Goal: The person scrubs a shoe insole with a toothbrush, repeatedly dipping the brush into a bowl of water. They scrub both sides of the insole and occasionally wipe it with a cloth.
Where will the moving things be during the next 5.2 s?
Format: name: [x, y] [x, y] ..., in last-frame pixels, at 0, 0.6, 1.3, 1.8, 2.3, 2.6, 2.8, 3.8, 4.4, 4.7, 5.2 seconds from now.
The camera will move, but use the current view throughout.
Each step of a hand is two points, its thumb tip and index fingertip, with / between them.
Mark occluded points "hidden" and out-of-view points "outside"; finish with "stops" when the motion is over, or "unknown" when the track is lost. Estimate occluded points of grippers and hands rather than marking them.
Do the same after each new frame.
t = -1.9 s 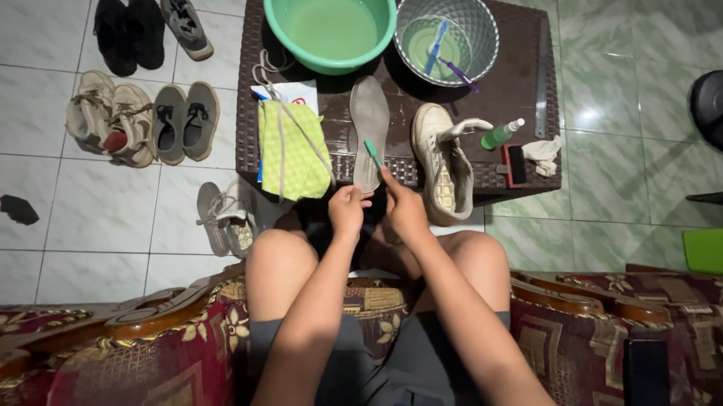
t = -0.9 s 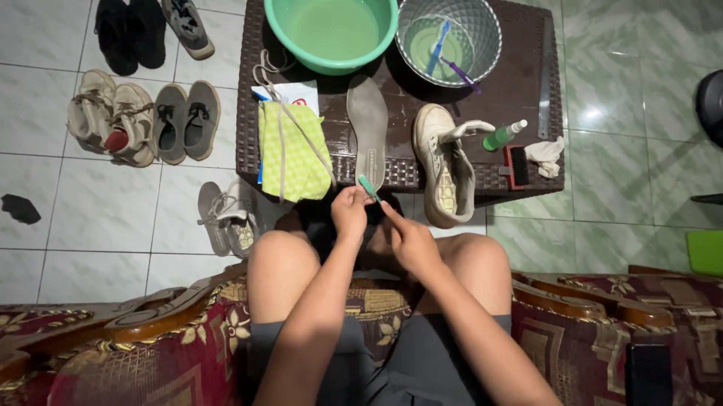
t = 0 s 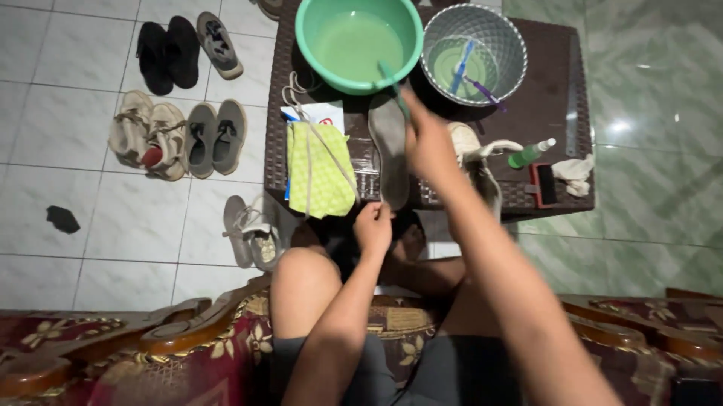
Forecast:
gray shoe insole: [391, 150] [394, 152] [404, 156] [406, 160] [399, 171] [393, 204] stops
green toothbrush: [396, 91] [360, 46] [437, 148] [430, 192] [423, 187] [406, 195] [409, 195] [405, 164] [411, 172] [418, 181] [409, 204]
left hand: [386, 205]/[388, 206] [393, 200]/[393, 211] [374, 136]/[374, 123] [388, 143]/[393, 96] [367, 188]/[355, 173] [382, 244]/[364, 232] [388, 218]/[370, 223] [383, 206]/[379, 221] [384, 206]/[377, 205] stops
right hand: [407, 119]/[398, 85] [378, 60]/[372, 59] [443, 181]/[444, 153] [434, 226]/[434, 201] [425, 224]/[426, 198] [417, 227]/[413, 203] [422, 225]/[416, 201] [418, 195]/[408, 170] [423, 202]/[416, 176] [426, 210]/[420, 187] [426, 235]/[415, 210]

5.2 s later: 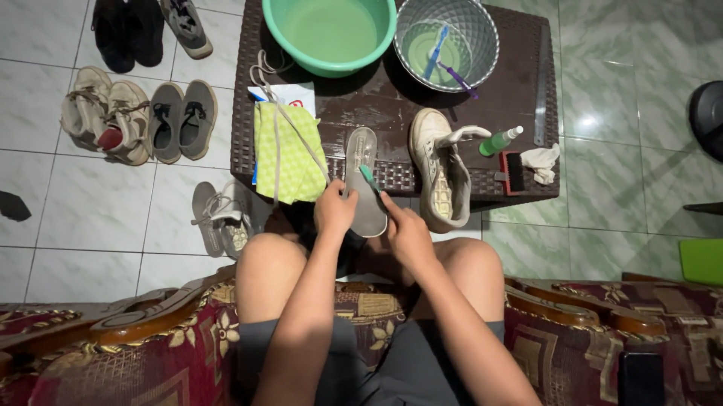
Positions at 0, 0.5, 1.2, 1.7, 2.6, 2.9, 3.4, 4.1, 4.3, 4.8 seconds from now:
green toothbrush: [376, 188] [380, 175] [368, 175] [368, 142] [370, 169] [371, 155] [370, 171] [369, 180] [376, 151] [373, 165]
right hand: [393, 220]/[382, 195] [392, 205]/[383, 181] [387, 204]/[374, 182] [381, 171]/[371, 149] [382, 201]/[373, 177] [384, 182]/[374, 160] [382, 195]/[373, 175] [386, 207]/[376, 187] [386, 181]/[378, 158] [387, 194]/[378, 171]

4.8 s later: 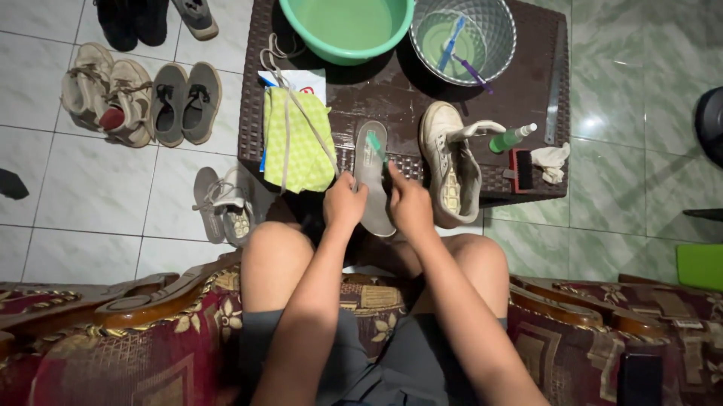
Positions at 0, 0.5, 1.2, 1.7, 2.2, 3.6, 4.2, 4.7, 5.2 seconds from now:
green toothbrush: [383, 157] [377, 177] [377, 167] [379, 146] [376, 146] [385, 140] [393, 139] [380, 170] [379, 157]
right hand: [395, 186]/[387, 163] [391, 203]/[381, 181] [392, 195]/[382, 173] [390, 175]/[383, 153] [388, 174]/[380, 151] [394, 168]/[388, 144] [401, 169]/[397, 145] [395, 197]/[385, 177] [391, 184]/[385, 163]

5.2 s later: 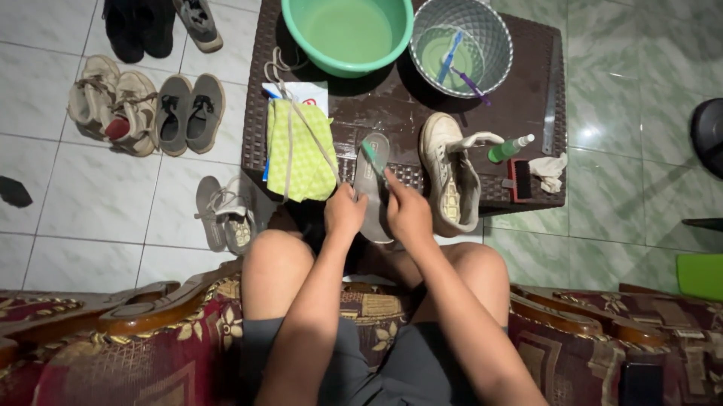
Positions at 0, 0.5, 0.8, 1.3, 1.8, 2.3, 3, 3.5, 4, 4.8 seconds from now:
green toothbrush: [380, 167] [383, 151] [382, 168] [398, 170] [376, 170] [381, 175] [379, 152] [374, 178] [374, 186] [382, 172]
right hand: [391, 193]/[385, 172] [393, 182]/[387, 157] [394, 196]/[387, 175] [404, 193]/[402, 187] [385, 179]/[389, 188] [389, 186]/[396, 195] [386, 165]/[391, 175] [381, 191]/[389, 198] [382, 197]/[389, 204] [390, 186]/[394, 196]

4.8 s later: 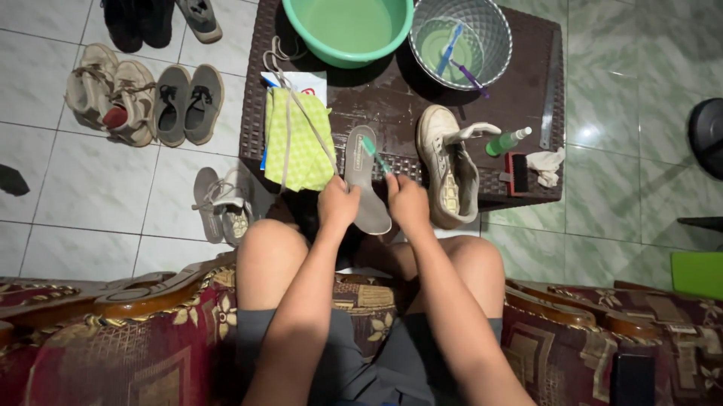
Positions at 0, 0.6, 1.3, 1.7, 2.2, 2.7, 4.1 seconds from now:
green toothbrush: [381, 161] [381, 160] [373, 162] [378, 159] [384, 132] [377, 145] [372, 168]
right hand: [388, 175]/[393, 186] [388, 173]/[392, 184] [381, 173]/[388, 185] [384, 173]/[389, 183] [390, 147]/[394, 156] [384, 157]/[391, 163] [380, 178]/[390, 186]

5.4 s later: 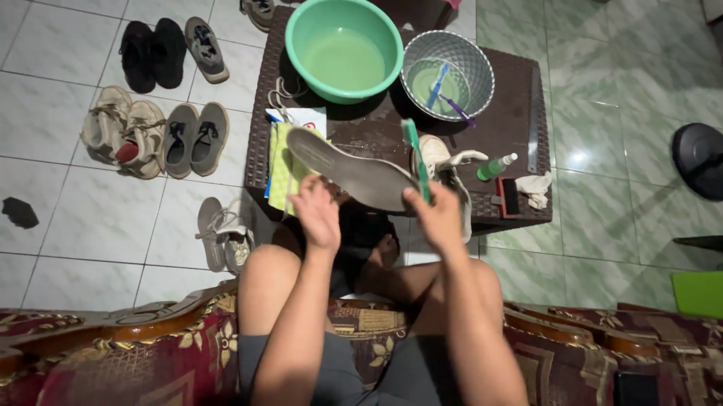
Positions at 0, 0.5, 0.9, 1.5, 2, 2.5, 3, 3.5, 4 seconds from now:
gray shoe insole: [352, 173] [394, 181] [368, 174] [369, 167] [373, 168] [375, 173] [353, 187] [358, 190] [359, 190]
green toothbrush: [419, 164] [402, 104] [371, 69] [360, 76] [355, 67] [364, 61] [379, 211] [379, 173] [373, 169]
left hand: [286, 196]/[318, 176] [372, 195]/[368, 198] [360, 193]/[351, 192] [362, 201]/[355, 184] [363, 202]/[359, 177] [363, 204]/[358, 187] [355, 212]/[346, 206] [356, 218]/[357, 216] [356, 218]/[357, 217]
right hand: [402, 191]/[415, 204] [409, 133]/[414, 128] [389, 95]/[376, 62] [377, 84]/[363, 73] [379, 79]/[363, 64] [379, 77]/[382, 63] [391, 220]/[390, 236] [386, 177]/[390, 196] [381, 173]/[387, 189]

